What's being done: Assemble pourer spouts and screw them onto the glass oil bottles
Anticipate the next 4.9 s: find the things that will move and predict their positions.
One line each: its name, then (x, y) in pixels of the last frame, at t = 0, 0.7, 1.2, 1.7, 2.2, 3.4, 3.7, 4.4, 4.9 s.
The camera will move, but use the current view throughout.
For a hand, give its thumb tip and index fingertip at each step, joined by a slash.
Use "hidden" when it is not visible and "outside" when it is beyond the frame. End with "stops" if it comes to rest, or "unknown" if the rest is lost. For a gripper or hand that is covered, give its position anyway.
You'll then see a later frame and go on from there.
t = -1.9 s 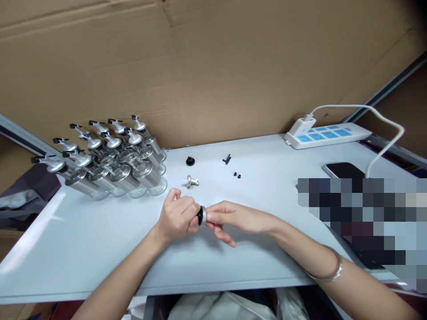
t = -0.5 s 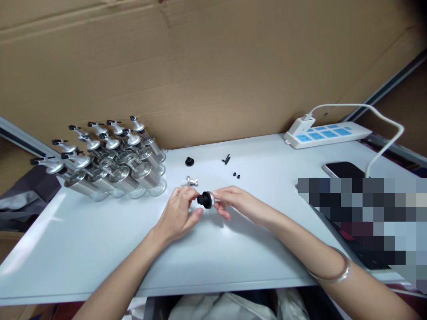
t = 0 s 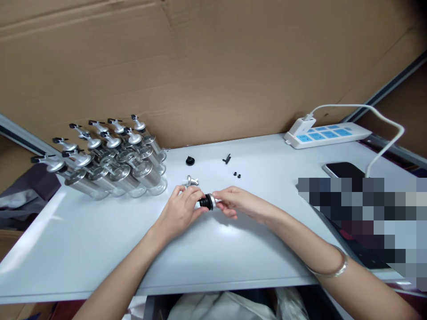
black rubber stopper: (206, 203) (202, 197) (200, 195) (199, 196) (188, 175) (184, 167) stops
metal pourer spout: (213, 202) (210, 198) (208, 195) (208, 193) (214, 182) (203, 196) (199, 194) (188, 190) (188, 191)
left hand: (207, 205)/(206, 198) (202, 200)/(200, 194) (198, 197)/(199, 196) (194, 195)/(196, 202) (188, 180)/(187, 175) (202, 206)/(202, 183) (198, 202)/(198, 186) (190, 195)/(188, 183) (176, 186)/(174, 172)
right hand: (209, 194)/(221, 209) (208, 190)/(217, 207) (210, 191)/(212, 202) (211, 192)/(211, 195) (216, 182)/(216, 186) (211, 195)/(201, 195) (211, 193)/(204, 187) (221, 184)/(215, 184) (222, 184)/(215, 182)

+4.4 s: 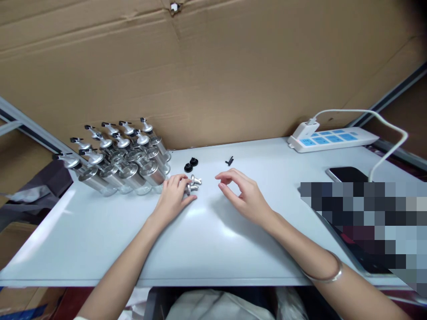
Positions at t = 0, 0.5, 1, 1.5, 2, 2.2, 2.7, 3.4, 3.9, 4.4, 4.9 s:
glass oil bottle with steel sleeve: (115, 178) (115, 178) (115, 178) (114, 183) (127, 207) (143, 212) (213, 217) (233, 227) stops
metal pourer spout: (95, 156) (95, 156) (95, 156) (91, 164) (99, 189) (116, 194) (208, 195) (236, 203) (234, 204) (235, 205) (234, 208)
black flip lid: (85, 152) (85, 152) (85, 152) (80, 160) (84, 185) (103, 189) (207, 186) (239, 194) (239, 192) (241, 194) (247, 198)
left hand: (193, 195)/(191, 182) (180, 184)/(179, 172) (98, 163)/(85, 157) (95, 169)/(90, 164) (99, 192)/(104, 185) (118, 200)/(122, 192) (204, 202)/(207, 180) (237, 212)/(245, 194) (234, 214)/(242, 195) (233, 217)/(241, 193) (233, 221)/(240, 198)
right hand: (222, 183)/(216, 183) (223, 183)/(217, 182) (222, 184)/(216, 183) (222, 185)/(216, 183) (224, 183)/(217, 181) (224, 183)/(218, 180) (233, 183)/(224, 179) (241, 221)/(219, 193) (240, 222)/(218, 188) (240, 226)/(224, 178) (240, 231)/(236, 178)

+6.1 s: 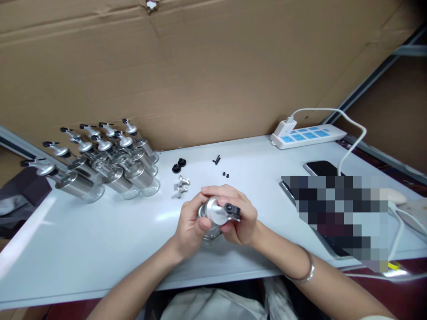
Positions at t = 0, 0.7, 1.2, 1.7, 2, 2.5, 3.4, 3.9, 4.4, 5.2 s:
glass oil bottle with steel sleeve: (210, 231) (171, 227) (98, 210) (100, 188) (102, 187) (90, 185) stops
metal pourer spout: (218, 211) (228, 191) (220, 192) (219, 194) (216, 192) (205, 187) (200, 204) (206, 211) (207, 207) (198, 204)
black rubber stopper: hidden (216, 193) (210, 198) (206, 196) (204, 195) (201, 194) (199, 209) (203, 218) (204, 214) (195, 209)
black flip lid: (232, 211) (243, 181) (229, 181) (228, 183) (224, 182) (209, 176) (201, 191) (207, 198) (205, 196) (203, 193)
left hand: (205, 219)/(221, 211) (175, 215)/(170, 211) (66, 191)/(72, 189) (76, 164)/(78, 166) (82, 164)/(75, 163) (187, 196)/(176, 181) (207, 209)/(204, 205) (212, 216)/(206, 207) (211, 213)/(205, 206) (213, 203)/(211, 209)
right hand: (224, 232)/(217, 199) (231, 206)/(227, 184) (223, 208)/(218, 187) (222, 208)/(216, 190) (221, 207)/(214, 187) (205, 192)/(211, 193) (199, 206)/(198, 186) (204, 203)/(206, 203) (207, 194)/(208, 205) (199, 197)/(199, 197)

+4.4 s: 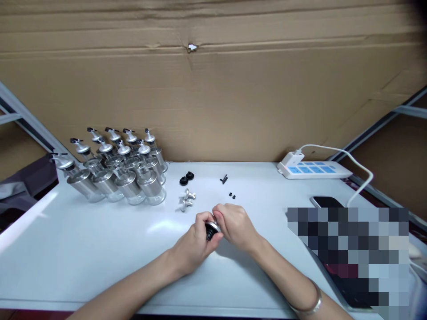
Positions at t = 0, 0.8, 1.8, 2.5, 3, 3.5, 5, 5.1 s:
metal pourer spout: (214, 225) (206, 221) (208, 218) (208, 217) (206, 214) (206, 211) (211, 213) (211, 212)
black rubber stopper: (210, 232) (202, 225) (203, 225) (203, 224) (202, 220) (201, 217) hidden hidden
black flip lid: (214, 214) (212, 211) (215, 204) (231, 178) (227, 180) stops
small black spout tip: hidden hidden (215, 206) (213, 207) (210, 201) (212, 200) (234, 185) (237, 183)
left hand: (218, 233)/(211, 223) (221, 223)/(217, 229) (217, 224)/(211, 225) (216, 224)/(209, 224) (213, 219)/(206, 212) (212, 214)/(208, 213) (213, 211)/(212, 218) (213, 210)/(212, 218)
right hand: (218, 212)/(216, 223) (209, 213)/(207, 213) (218, 196)/(212, 206) (239, 178)/(233, 178) (228, 185)/(224, 176) (230, 184)/(224, 186) (233, 186)/(235, 187) (236, 185)/(236, 185)

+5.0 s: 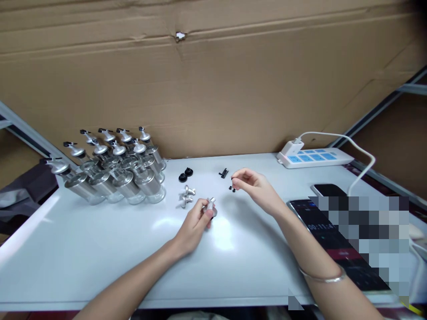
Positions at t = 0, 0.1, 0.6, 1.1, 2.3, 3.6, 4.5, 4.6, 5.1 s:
small black spout tip: (232, 179) (235, 177) (238, 184) (237, 189) hidden (234, 189) stops
left hand: (212, 206)/(212, 213) (212, 205)/(212, 213) (212, 205)/(212, 213) (212, 207)/(212, 214) (209, 206)/(210, 214) (207, 209)/(205, 208) (200, 193)/(194, 212) (201, 193)/(195, 212) (197, 197)/(194, 213)
right hand: (231, 180)/(234, 181) (234, 178)/(235, 178) (241, 185)/(236, 188) (237, 192)/(233, 193) (216, 199)/(211, 195) (207, 198)/(218, 218) (206, 212)/(207, 215) (207, 211)/(206, 213) (207, 204)/(210, 215)

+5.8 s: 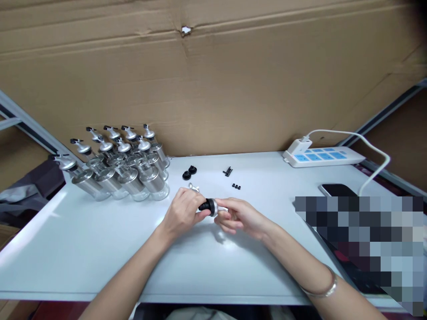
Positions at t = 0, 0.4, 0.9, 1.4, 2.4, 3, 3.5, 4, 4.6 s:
metal pourer spout: (218, 208) (228, 179) (227, 175) (227, 175) (204, 208) (199, 203) stops
black rubber stopper: (208, 207) (194, 183) (195, 186) (195, 176) stops
left hand: (209, 213)/(207, 206) (191, 188)/(192, 180) (192, 189)/(194, 185) (193, 177)/(199, 177) (207, 223)/(210, 199) (210, 218)/(205, 188) (155, 187)/(152, 174) (68, 162)/(51, 167) (73, 164)/(68, 162)
right hand: (214, 200)/(231, 217) (230, 175)/(236, 191) (228, 179)/(228, 182) (227, 180)/(226, 183) (210, 217)/(206, 216) (212, 205)/(208, 205) (219, 195)/(215, 199) (221, 193)/(217, 197) (217, 198)/(213, 202)

